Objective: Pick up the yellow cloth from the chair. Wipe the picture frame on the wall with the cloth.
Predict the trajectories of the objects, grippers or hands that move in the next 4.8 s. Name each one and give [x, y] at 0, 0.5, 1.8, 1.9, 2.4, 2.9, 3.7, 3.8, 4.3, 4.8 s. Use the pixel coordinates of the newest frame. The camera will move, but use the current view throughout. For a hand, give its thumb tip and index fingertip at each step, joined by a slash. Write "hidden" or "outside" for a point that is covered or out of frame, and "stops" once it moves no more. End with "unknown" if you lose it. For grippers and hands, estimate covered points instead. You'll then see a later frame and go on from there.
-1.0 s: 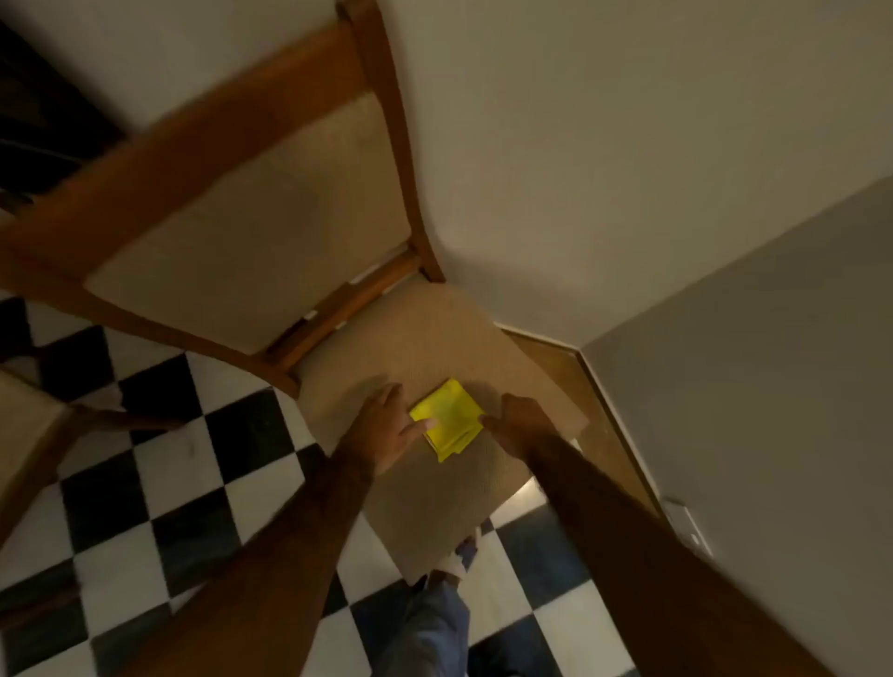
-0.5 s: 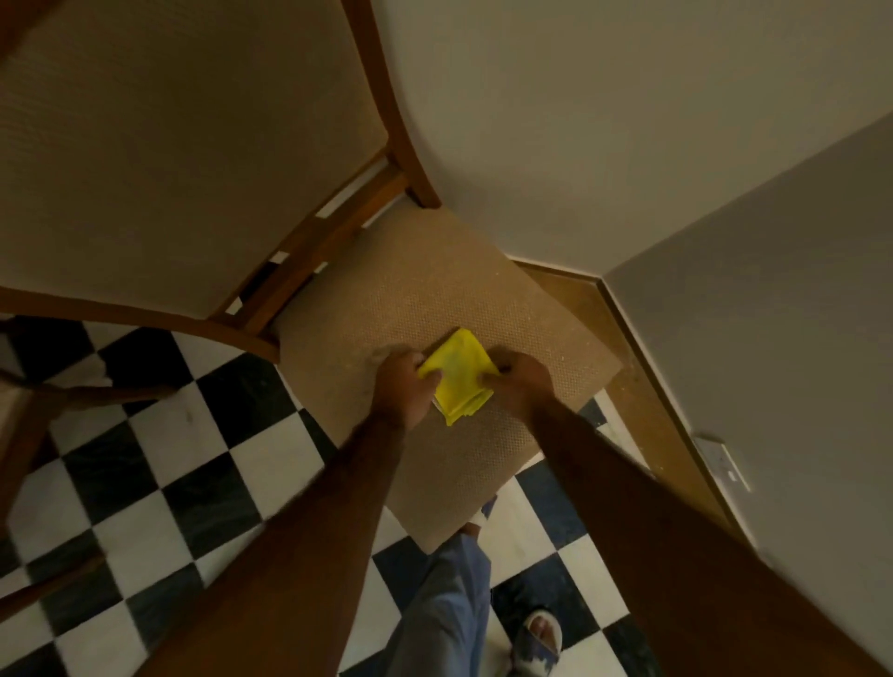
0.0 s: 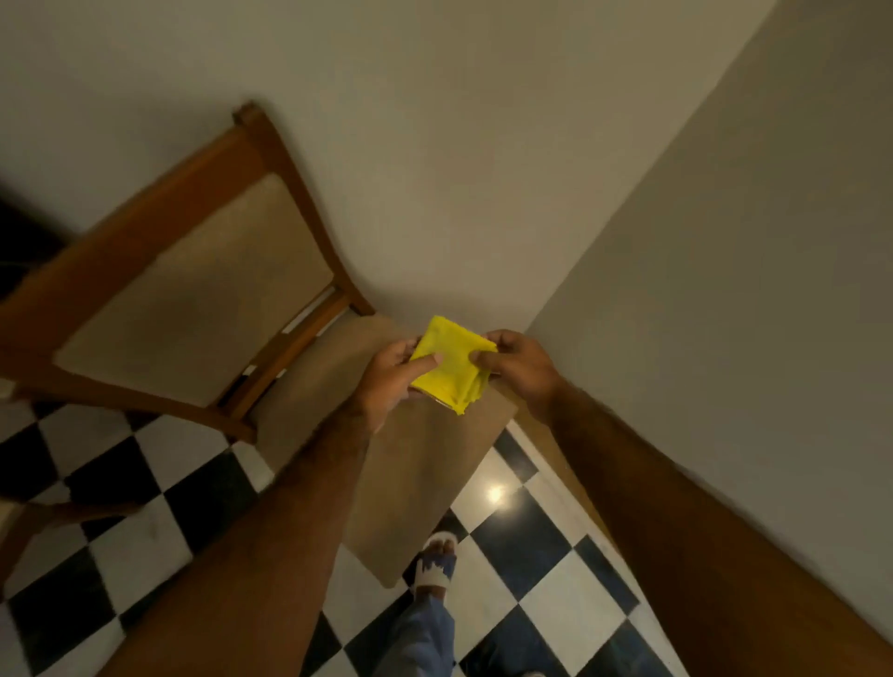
folded yellow cloth: [453, 363] outside hidden hidden hidden hidden hidden hidden hidden hidden
left hand: [438, 361]/[439, 351] [871, 226]/[860, 189] unknown
right hand: [475, 361]/[476, 348] outside/[892, 258] unknown

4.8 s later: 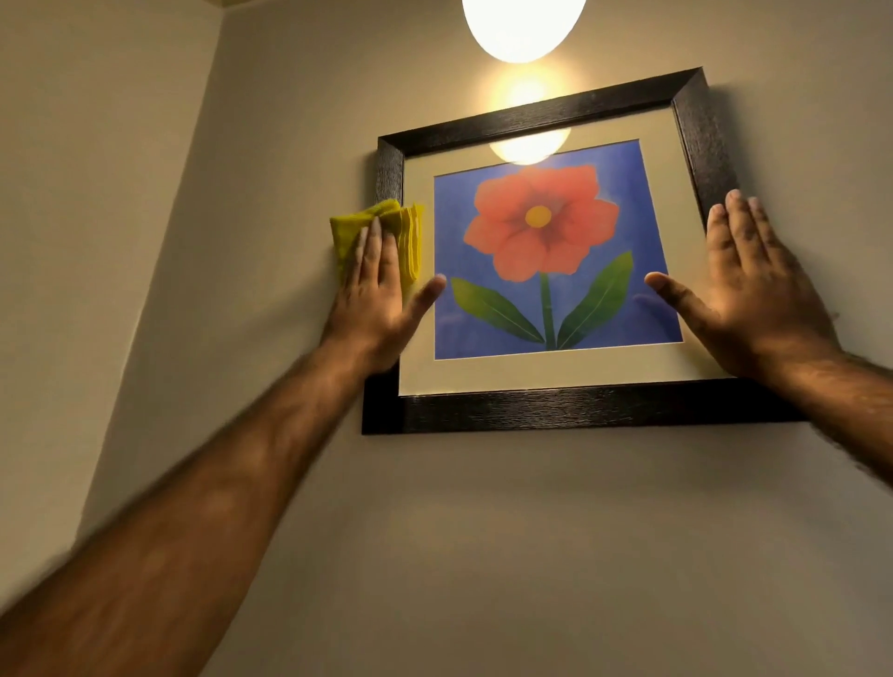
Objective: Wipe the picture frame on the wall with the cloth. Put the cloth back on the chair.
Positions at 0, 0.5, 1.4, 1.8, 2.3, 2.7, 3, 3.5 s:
folded yellow cloth: [378, 241] [381, 337] [364, 343] [261, 361] outside outside hidden hidden
left hand: [439, 279]/[384, 231] [367, 335]/[380, 309] [358, 336]/[336, 322] [249, 349]/[237, 339] outside outside unknown
right hand: [658, 275]/[729, 204] [658, 275]/[730, 206] [663, 276]/[732, 211] [301, 372]/[341, 310] outside outside unknown

